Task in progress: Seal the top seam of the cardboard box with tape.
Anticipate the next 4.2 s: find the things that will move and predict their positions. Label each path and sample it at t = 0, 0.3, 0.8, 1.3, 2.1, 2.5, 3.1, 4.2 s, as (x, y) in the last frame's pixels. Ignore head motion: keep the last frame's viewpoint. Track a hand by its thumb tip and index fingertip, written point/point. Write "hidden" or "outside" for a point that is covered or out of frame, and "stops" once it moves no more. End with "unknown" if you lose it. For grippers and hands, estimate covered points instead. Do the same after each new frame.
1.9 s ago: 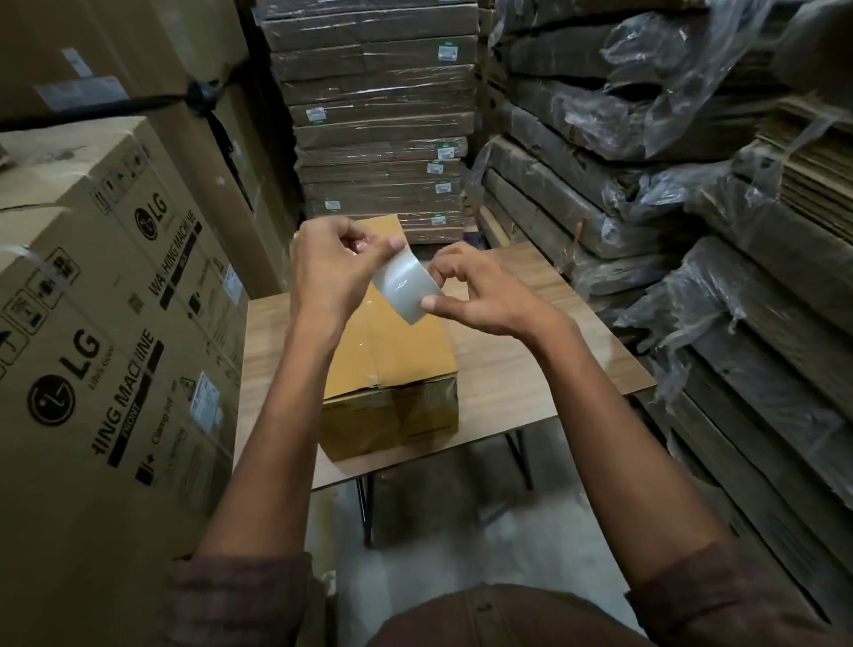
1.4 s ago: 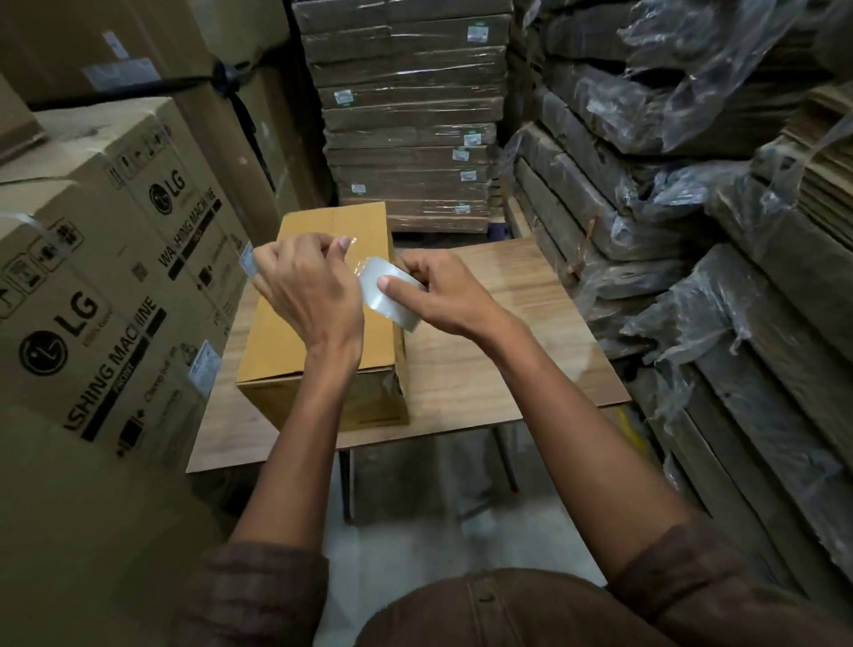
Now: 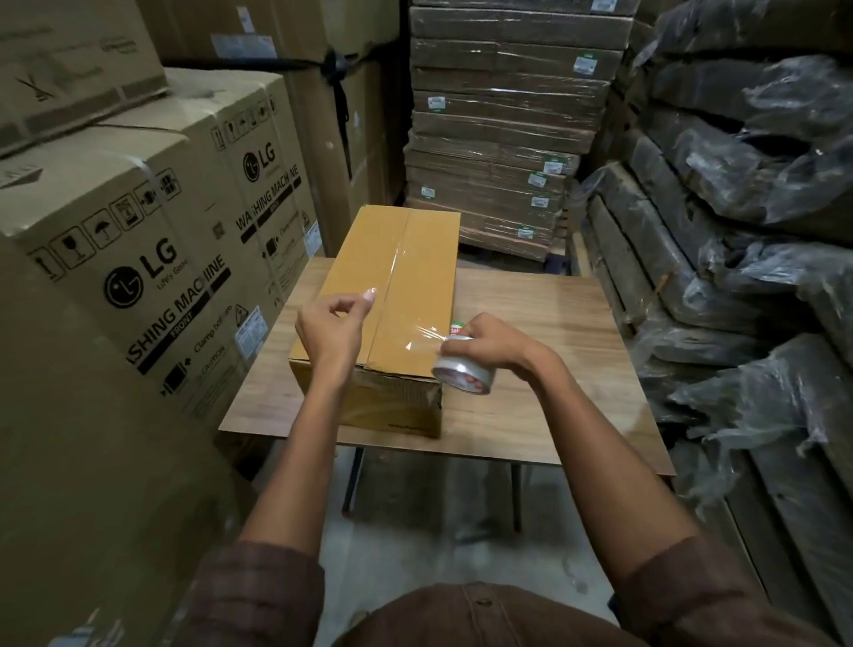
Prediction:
roll of clear tape: (464, 370) (481, 389) (481, 394) (484, 388) (497, 386) (520, 468) (501, 526) (491, 540)
left hand: (371, 293)/(369, 301) (386, 339)/(381, 343) (386, 361)/(383, 361) (390, 359)/(390, 370) (406, 326)/(406, 336) (495, 371)/(486, 368) (499, 437)/(492, 437) (499, 460)/(496, 440)
right hand: (438, 347)/(458, 362) (443, 372)/(478, 373) (442, 373)/(472, 382) (446, 372)/(476, 374) (470, 370)/(491, 379) (520, 455)/(521, 468) (494, 509)/(495, 521) (485, 513)/(489, 533)

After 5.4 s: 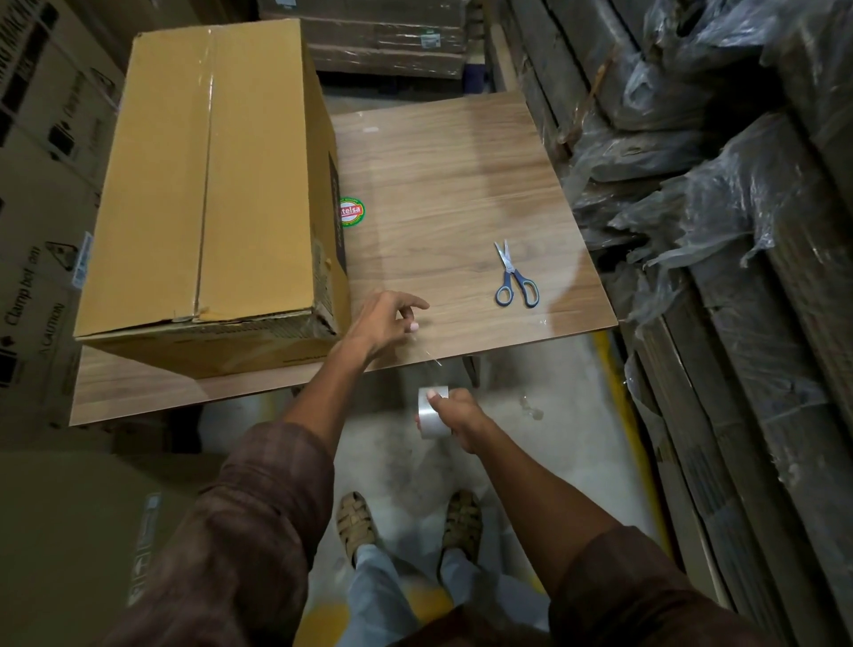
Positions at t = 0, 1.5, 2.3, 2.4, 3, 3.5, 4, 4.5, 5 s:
roll of clear tape: (433, 412) (446, 442) (466, 428) (464, 424) (464, 411) (467, 396) (469, 397) (467, 410) (460, 410)
left hand: (411, 327)/(422, 307) (415, 351)/(404, 388) (428, 413)/(426, 418) (433, 409)/(427, 408) (436, 394)/(429, 398) (420, 387)/(426, 382) (404, 349)/(419, 324) (421, 357)/(423, 344) (394, 342)/(443, 308)
right hand: (419, 387)/(433, 400) (452, 449)/(441, 449) (466, 419)/(432, 401) (469, 417)/(433, 398) (454, 394)/(439, 390) (444, 372)/(445, 371) (443, 369)/(446, 369) (439, 381)/(448, 385) (431, 381)/(441, 386)

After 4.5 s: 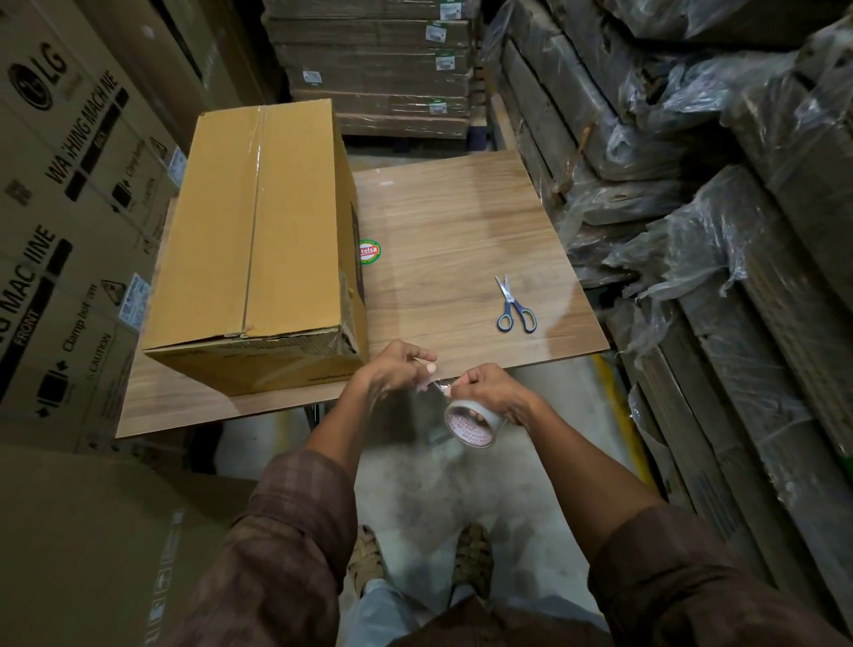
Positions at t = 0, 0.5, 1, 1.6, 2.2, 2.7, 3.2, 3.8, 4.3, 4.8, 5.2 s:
roll of clear tape: (472, 420) (466, 420) (470, 434) (463, 428) (457, 404) (458, 432) (458, 403) (451, 400) (453, 428) stops
left hand: (431, 374)/(432, 363) (407, 360)/(450, 330) (418, 391)/(425, 331) (423, 391)/(434, 353) (425, 340)/(449, 332) (428, 349)/(428, 378) (438, 352)/(437, 361) (440, 358)/(426, 344) (431, 380)/(438, 372) (440, 373)/(433, 374) (440, 370)/(412, 341)
right hand: (447, 394)/(455, 398) (440, 393)/(449, 398) (443, 411)/(449, 407) (438, 398)/(443, 405) (432, 363)/(449, 381) (439, 394)/(444, 408) (445, 373)/(460, 360) (447, 385)/(471, 367) (448, 410)/(480, 392) (449, 412)/(480, 399) (449, 412)/(480, 403)

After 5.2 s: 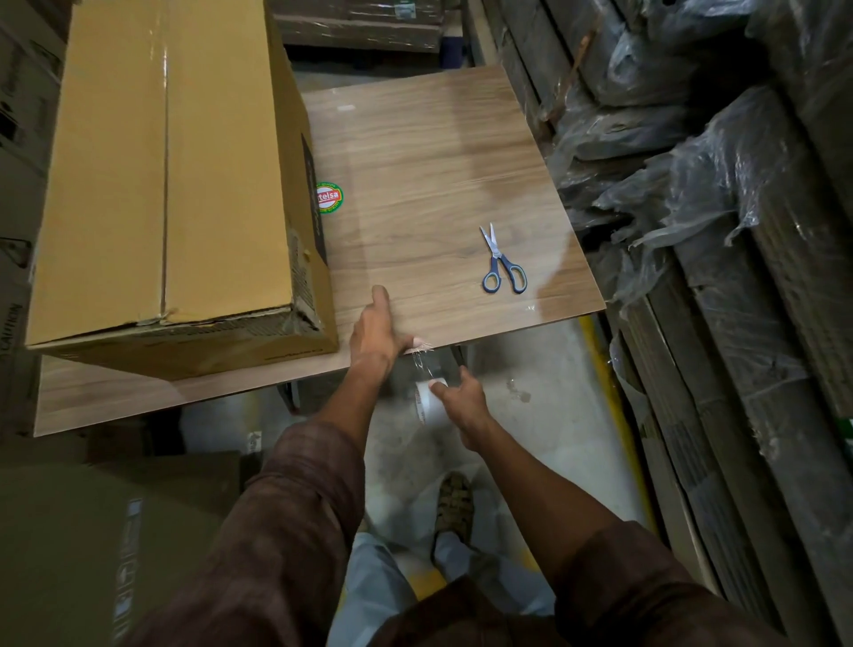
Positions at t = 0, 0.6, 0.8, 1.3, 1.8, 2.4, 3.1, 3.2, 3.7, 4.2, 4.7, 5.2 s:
roll of clear tape: (432, 402) (432, 402) (428, 406) (431, 409) (430, 421) (428, 419) (431, 420) (432, 421) (430, 422) (427, 421) (417, 440) (414, 323)
blue-handled scissors: (498, 260) (498, 260) (498, 260) (498, 260) (497, 274) (498, 394) (458, 383) (459, 383) (458, 384) (458, 387) (465, 402) (494, 285)
left hand: (419, 341)/(385, 309) (419, 340)/(396, 387) (439, 385)/(419, 394) (437, 388)/(433, 391) (434, 392)/(428, 402) (436, 395)/(435, 400) (436, 394)/(433, 399) (437, 394)/(433, 399) (434, 393)/(432, 399) (433, 392)/(429, 399) (429, 413)/(422, 418) (432, 319)/(419, 300)
right hand: (430, 384)/(463, 371) (435, 375)/(461, 372) (451, 375)/(437, 387) (500, 287)/(508, 278) (486, 296)/(510, 288) (522, 402)/(516, 406) (466, 390)/(485, 391) (467, 390)/(485, 392) (470, 391)/(481, 391) (477, 397)/(480, 397) (473, 407)/(482, 411) (490, 313)/(495, 314)

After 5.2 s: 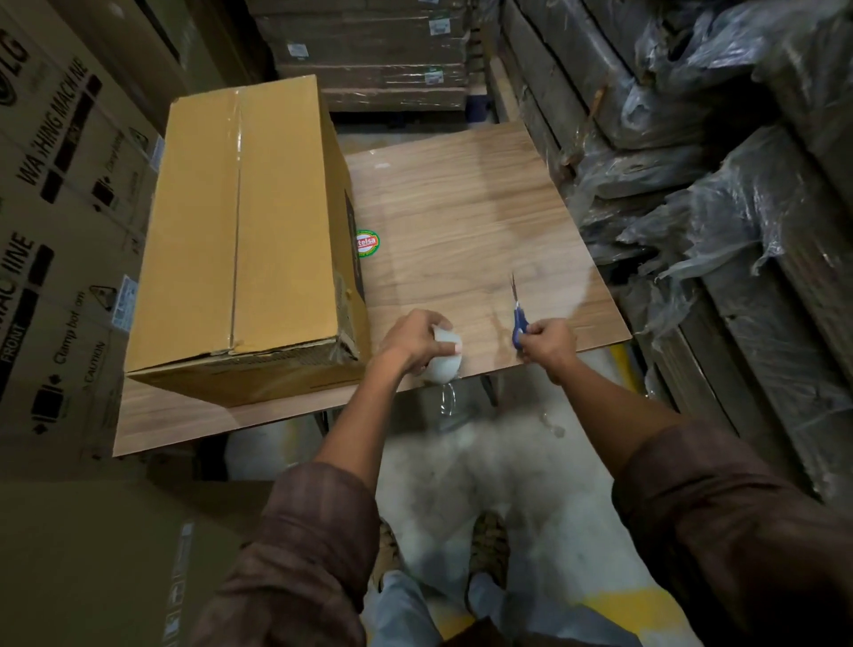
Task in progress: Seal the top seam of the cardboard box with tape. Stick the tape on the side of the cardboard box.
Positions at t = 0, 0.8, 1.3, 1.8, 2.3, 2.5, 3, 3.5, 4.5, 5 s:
roll of clear tape: (444, 355) (465, 312) (489, 306) (482, 314) stops
strip of clear tape: (448, 395) (448, 395) (448, 395) (447, 382) (428, 353) (387, 338) (271, 335) (276, 346) (294, 354) (298, 341)
left hand: (460, 349)/(448, 332) (468, 307)/(423, 291) (432, 324)/(413, 317) (420, 347)/(412, 338) (418, 287)/(423, 307) (380, 306)/(380, 317) (239, 329)/(246, 321) (247, 356)/(237, 343) (266, 369)/(248, 348) (270, 355)/(259, 348)
right hand: (515, 344)/(520, 345) (478, 322)/(483, 320) (485, 324)/(491, 322) (442, 402)/(453, 413) (433, 371)/(440, 378) (400, 344)/(406, 351) (307, 342)/(307, 340) (304, 358)/(308, 325) (325, 352)/(329, 310) (325, 329)/(331, 305)

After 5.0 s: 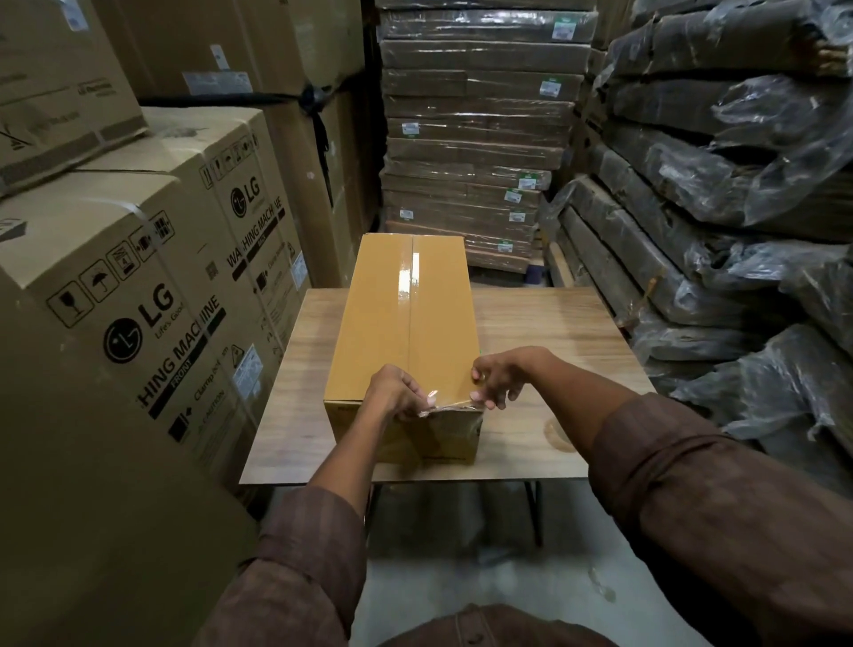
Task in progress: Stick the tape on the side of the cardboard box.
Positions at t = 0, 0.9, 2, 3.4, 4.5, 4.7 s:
left hand: (435, 409)/(425, 402) (438, 409)/(424, 404) (436, 405)/(429, 398) (456, 421)/(433, 405) (445, 432)/(434, 402) (445, 425)/(433, 400)
right hand: (474, 399)/(478, 383) (470, 408)/(494, 394) (461, 414)/(478, 388) (449, 414)/(475, 388) (474, 421)/(495, 376) (473, 423)/(485, 382)

